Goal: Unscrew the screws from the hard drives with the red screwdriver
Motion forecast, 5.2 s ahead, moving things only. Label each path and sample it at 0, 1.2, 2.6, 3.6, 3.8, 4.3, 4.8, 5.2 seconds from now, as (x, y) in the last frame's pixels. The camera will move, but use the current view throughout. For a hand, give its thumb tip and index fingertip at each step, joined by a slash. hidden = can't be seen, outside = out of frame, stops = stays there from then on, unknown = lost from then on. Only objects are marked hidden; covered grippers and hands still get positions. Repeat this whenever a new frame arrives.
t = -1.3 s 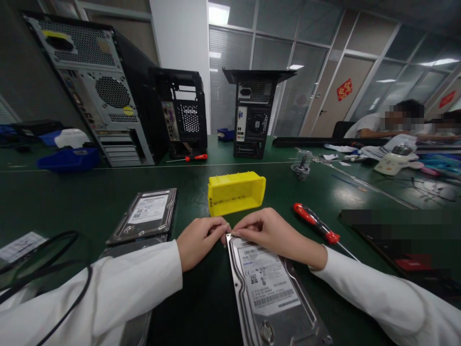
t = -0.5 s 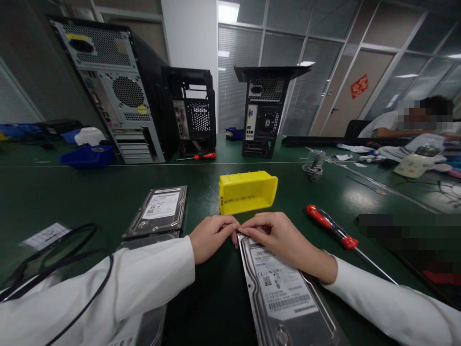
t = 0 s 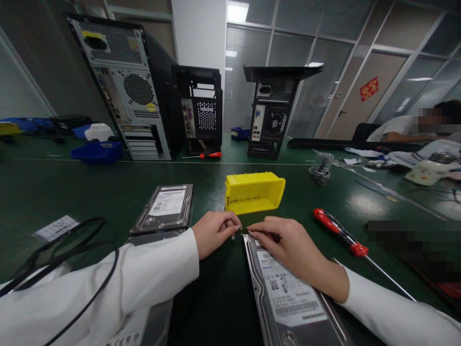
small metal screw: (233, 236) (248, 228) (249, 235) hidden hidden hidden hidden (248, 239)
left hand: (238, 228)/(242, 232) (247, 223)/(242, 223) (247, 238)/(243, 219) (246, 236)/(250, 221) stops
right hand: (254, 234)/(246, 232) (256, 233)/(250, 236) (256, 237)/(246, 233) (254, 238)/(246, 237) (254, 238)/(246, 236) (254, 239)/(246, 237) (255, 242)/(246, 239) (269, 216)/(262, 205)

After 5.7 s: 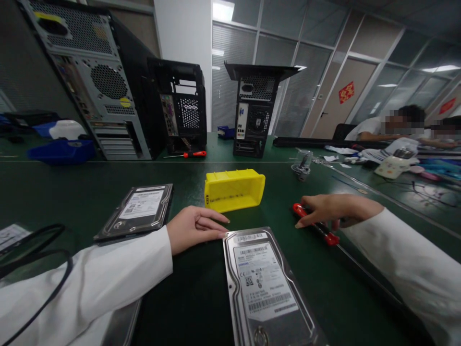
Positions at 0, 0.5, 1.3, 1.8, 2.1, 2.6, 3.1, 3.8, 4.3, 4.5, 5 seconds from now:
red and black screwdriver: (322, 230) (294, 131) (245, 160) (243, 160) (242, 160) (255, 159) (263, 155) hidden hidden hidden hidden
right hand: (297, 224)/(301, 215) (303, 91)/(285, 91) (231, 137)/(235, 127) (231, 138)/(234, 128) (231, 141)/(233, 130) (230, 151)/(238, 128) (242, 121)/(237, 119) (243, 117)/(240, 127) (246, 114)/(228, 117) (246, 121)/(247, 122) (243, 120)/(247, 123)

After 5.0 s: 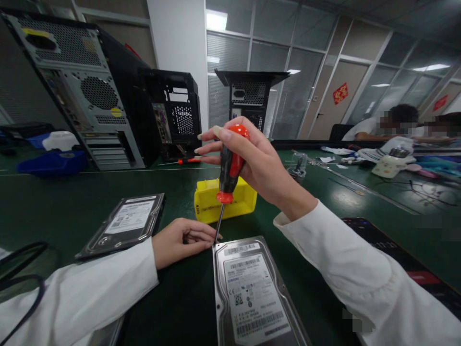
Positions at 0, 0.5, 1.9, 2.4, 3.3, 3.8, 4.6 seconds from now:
red and black screwdriver: (228, 180) (224, 182) (225, 182) (219, 179) (222, 180) (225, 180) (233, 176)
small metal screw: (214, 246) (217, 245) (213, 247) (210, 247) (208, 246) (209, 243) (223, 239)
right hand: (219, 133)/(224, 135) (217, 129)/(212, 135) (216, 136)/(228, 137) (221, 124)/(208, 130) (228, 117)/(211, 125) (216, 126)/(218, 134) (218, 131)/(224, 133)

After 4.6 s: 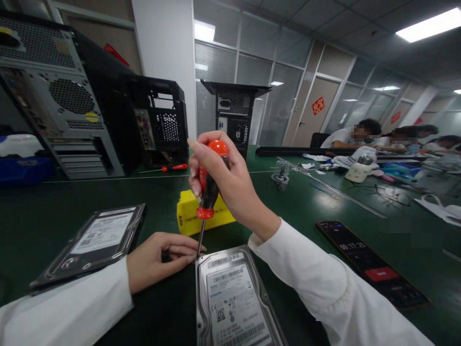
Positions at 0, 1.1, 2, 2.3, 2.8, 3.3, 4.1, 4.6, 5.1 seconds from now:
red and black screwdriver: (210, 192) (200, 193) (200, 195) (197, 194) (204, 192) (196, 195) (197, 196) (202, 195) (192, 201)
small metal screw: (197, 259) (190, 262) (197, 262) (197, 262) (199, 260) (195, 261) (199, 260) (202, 260) (207, 261)
left hand: (196, 260)/(205, 252) (195, 253)/(206, 251) (200, 257)/(207, 257) (200, 258)/(207, 257) (201, 276)/(209, 255) stops
right hand: (194, 150)/(201, 151) (193, 149)/(189, 142) (188, 154)/(184, 146) (203, 141)/(173, 149) (197, 149)/(197, 152) (199, 143)/(169, 155) (203, 142)/(175, 157) (187, 152)/(186, 151) (193, 142)/(150, 158)

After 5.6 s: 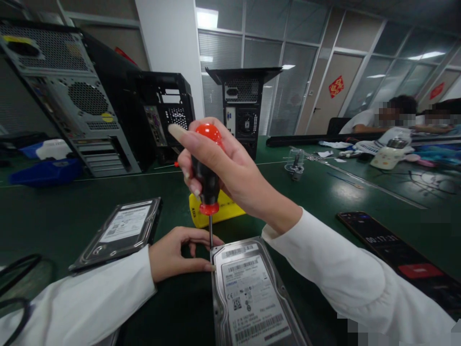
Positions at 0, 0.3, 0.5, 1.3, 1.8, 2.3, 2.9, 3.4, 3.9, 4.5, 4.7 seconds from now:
red and black screwdriver: (208, 185) (200, 186) (204, 184) (213, 182) (206, 185) (202, 178) (203, 178) (210, 178) (210, 176) (215, 175) (218, 176)
small metal screw: (212, 250) (206, 252) (208, 252) (213, 248) (207, 251) (204, 254) (211, 236) (208, 240) (218, 241) stops
right hand: (183, 138)/(187, 141) (204, 115)/(164, 147) (199, 119)/(176, 148) (213, 117)/(198, 144) (199, 123)/(185, 138) (179, 139)/(190, 153) (188, 144)/(177, 156) (185, 130)/(191, 158) (171, 136)/(194, 163) (189, 149)/(202, 152) (188, 149)/(205, 153)

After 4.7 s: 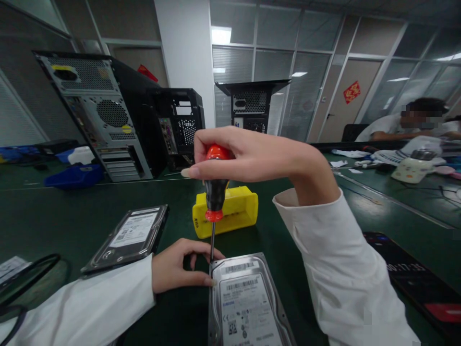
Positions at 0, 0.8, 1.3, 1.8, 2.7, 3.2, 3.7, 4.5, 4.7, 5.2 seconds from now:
red and black screwdriver: (215, 196) (214, 195) (210, 197) (206, 196) (204, 196) (202, 197) (196, 199) (192, 199) (197, 200) (197, 197)
small metal screw: (211, 263) (210, 264) (212, 263) (209, 262) (193, 266) (192, 265) (190, 266) (189, 266) (190, 266) (194, 265)
right hand: (187, 172)/(205, 173) (192, 177)/(201, 173) (190, 174)/(191, 172) (185, 152)/(178, 168) (187, 152)/(188, 176) (172, 164)/(190, 179) (176, 159)/(175, 175) (175, 165)/(175, 177) (173, 175)/(188, 178) (175, 166)/(167, 171)

